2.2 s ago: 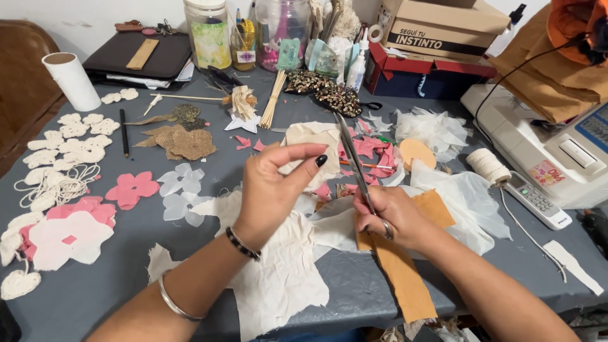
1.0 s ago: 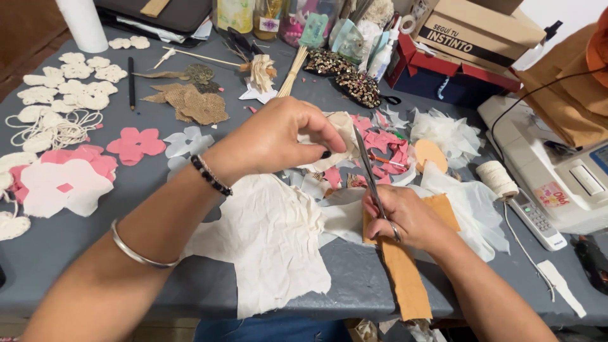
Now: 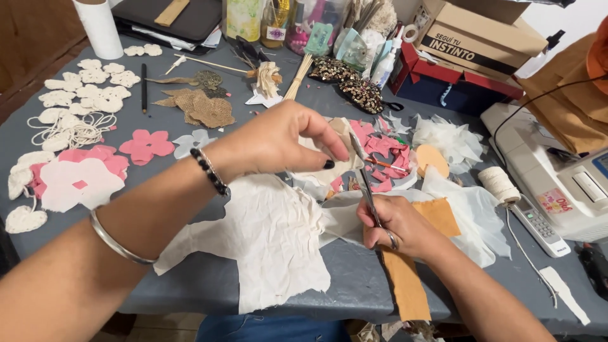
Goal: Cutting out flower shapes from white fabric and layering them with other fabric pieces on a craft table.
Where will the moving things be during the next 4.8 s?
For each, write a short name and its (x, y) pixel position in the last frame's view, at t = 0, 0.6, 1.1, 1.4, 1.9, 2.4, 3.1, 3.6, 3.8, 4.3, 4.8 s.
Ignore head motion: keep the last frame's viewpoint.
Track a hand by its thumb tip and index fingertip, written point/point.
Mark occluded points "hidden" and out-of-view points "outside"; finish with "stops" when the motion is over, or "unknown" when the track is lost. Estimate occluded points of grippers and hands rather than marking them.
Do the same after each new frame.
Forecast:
metal scissors: (367, 186) (371, 180) (373, 181) (370, 182) (412, 174) (417, 161) (422, 160) (389, 177) (366, 188) (366, 186) (372, 178)
small white fabric piece: (333, 152) (345, 155) (351, 163) (346, 164) (354, 203) (373, 181) (368, 159) (349, 130) (348, 131) (346, 131) (352, 127)
cream flower template with center hole: (321, 160) (341, 162) (346, 171) (340, 172) (353, 181) (365, 189) (361, 172) (342, 147) (339, 149) (339, 150) (347, 147)
left hand: (329, 164)/(347, 158) (350, 165)/(360, 152) (355, 177)/(366, 164) (344, 178)/(356, 167) (329, 202)/(343, 214) (353, 168)/(359, 184) (368, 180)/(378, 159) (355, 161)/(359, 138) (353, 162)/(354, 136) (353, 162)/(356, 136) (356, 166)/(362, 134)
right hand: (365, 249)/(368, 229) (364, 239)/(368, 227) (364, 239)/(368, 224) (361, 242)/(368, 228) (364, 218)/(368, 187) (374, 199)/(383, 186) (378, 183)/(382, 182) (371, 224)/(361, 195) (359, 244)/(350, 213) (357, 242)/(355, 219) (358, 235)/(359, 222)

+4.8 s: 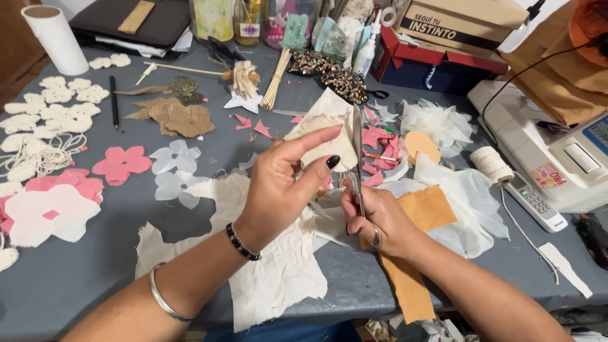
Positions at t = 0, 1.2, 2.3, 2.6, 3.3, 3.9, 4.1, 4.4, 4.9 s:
metal scissors: (358, 173) (392, 158) (361, 184) (360, 184) (349, 188) (351, 187) (349, 185) (353, 182) (366, 181)
small white fabric piece: (329, 123) (338, 148) (329, 153) (329, 152) (323, 141) (328, 148) (327, 148) (327, 147) (351, 164)
cream flower template with center hole: (326, 144) (328, 163) (321, 161) (321, 161) (303, 152) (308, 156) (305, 156) (314, 157) (344, 172)
left hand: (337, 165)/(340, 129) (345, 174)/(342, 158) (329, 172)/(345, 156) (329, 172)/(346, 157) (312, 168)/(331, 163) (318, 171)/(338, 164) (315, 171)/(336, 166) (322, 173)/(342, 159) (349, 170)/(363, 157)
right hand: (348, 234)/(350, 218) (391, 215)/(360, 187) (364, 249)/(354, 218) (359, 250)/(355, 222) (352, 253)/(357, 230) (358, 254)/(359, 229) (356, 254)/(359, 230) (357, 252)/(360, 229) (373, 241)/(365, 225)

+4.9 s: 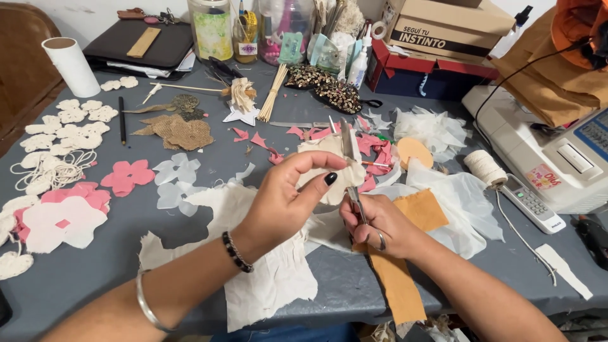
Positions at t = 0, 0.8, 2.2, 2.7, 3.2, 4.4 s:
metal scissors: (351, 185) (353, 185) (342, 196) (344, 194) (342, 197) (340, 197)
small white fabric piece: (333, 169) (333, 169) (296, 177) (301, 195) (296, 197) (294, 185)
cream flower template with center hole: (326, 177) (330, 175) (290, 180) (297, 195) (292, 197) (283, 195)
left hand: (331, 175)/(343, 162) (335, 176)/(334, 145) (301, 186)/(314, 149) (304, 203)/(322, 172) (297, 204)/(321, 180) (283, 187)/(306, 185)
right hand: (357, 242)/(353, 228) (351, 241)/(351, 226) (349, 259)/(348, 232) (345, 255)/(348, 231) (346, 259)/(352, 235) (342, 259)/(350, 233)

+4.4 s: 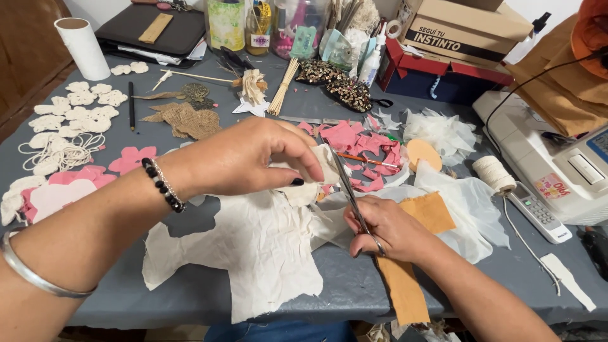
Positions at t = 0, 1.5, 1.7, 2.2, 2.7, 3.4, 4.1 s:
small white fabric piece: (309, 179) (307, 180) (310, 178) (320, 183) (321, 189) (316, 181) (302, 182)
cream flower template with center hole: (297, 188) (292, 188) (295, 187) (308, 188) (316, 190) (306, 185) hidden
left hand: (297, 180)/(321, 179) (283, 174)/(301, 192) (286, 174)/(304, 190) (308, 186)/(331, 185) (318, 192)/(341, 184) (302, 184)/(332, 182) (282, 186)/(313, 191)
right hand: (350, 257)/(358, 231) (353, 263)/(360, 236) (353, 264)/(360, 237) (361, 260)/(360, 236) (362, 256)/(361, 234) (355, 255)/(361, 233) (350, 259)/(361, 237)

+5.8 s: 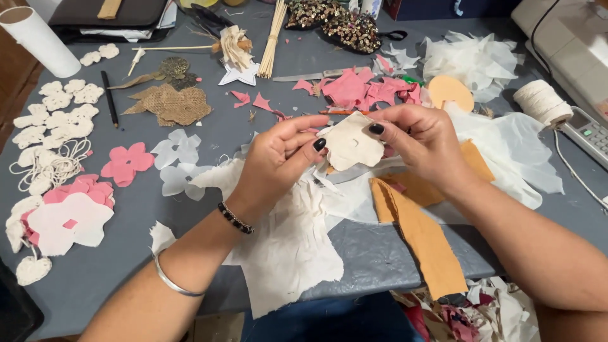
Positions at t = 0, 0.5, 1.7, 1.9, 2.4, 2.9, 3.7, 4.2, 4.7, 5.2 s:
small white fabric piece: (351, 142) (349, 142) (351, 138) (353, 134) (344, 153) (347, 145) (331, 122) (336, 142) (336, 138) (341, 133)
cream flower template with center hole: (352, 144) (348, 143) (354, 141) (356, 137) (345, 156) (350, 148) (347, 154) hidden hidden hidden
left hand: (323, 143)/(326, 118) (322, 144)/(326, 118) (333, 155)/(342, 133) (331, 150)/(342, 128) (313, 146)/(321, 116) (319, 150)/(327, 123) (299, 134)/(302, 101) (313, 138)/(306, 103) (321, 141)/(325, 130) (320, 139)/(304, 123)
right hand: (373, 127)/(368, 119) (366, 133)/(366, 127) (375, 119)/(358, 93) (372, 123)/(358, 96) (361, 143)/(353, 102) (365, 138)/(363, 96) (359, 142)/(367, 90) (366, 131)/(362, 113) (361, 144)/(360, 117) (362, 134)/(362, 120)

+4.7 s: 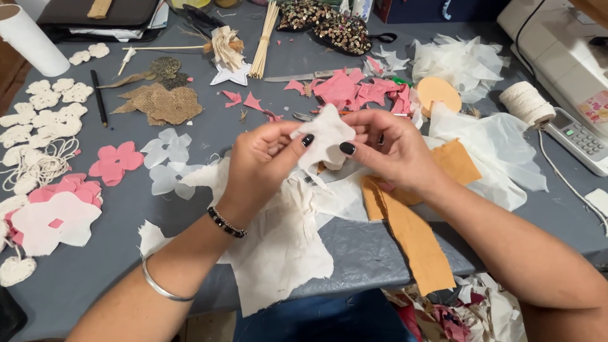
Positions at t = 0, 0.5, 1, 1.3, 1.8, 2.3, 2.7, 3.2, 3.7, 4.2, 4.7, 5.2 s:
metal scissors: (311, 118) (311, 118) (311, 118) (357, 136) (352, 114) (337, 131) (325, 135) (329, 128) (327, 132) (331, 146) (315, 153) (315, 151)
small white fabric piece: (325, 138) (329, 133) (303, 118) (304, 121) (294, 114) (287, 98) (304, 106) (302, 103) (289, 101) (273, 103) (291, 117) (292, 99)
left hand: (310, 141)/(313, 130) (309, 139)/(293, 123) (296, 140)/(304, 118) (300, 140)/(306, 123) (298, 132)/(299, 115) (291, 129)/(290, 90) (295, 140)/(304, 101) (295, 141)/(301, 98) (292, 133)/(289, 93) (285, 121)/(285, 99) (297, 137)/(303, 115) (285, 126)/(285, 96)
right hand: (349, 143)/(349, 117) (350, 133)/(350, 120) (385, 126)/(377, 114) (377, 149)/(370, 129) (393, 126)/(381, 106) (353, 184)/(342, 160) (348, 190)/(335, 162) (344, 186)/(341, 166) (337, 183)/(347, 162) (346, 195)/(348, 164) (342, 203)/(346, 175) (336, 194)/(348, 173)

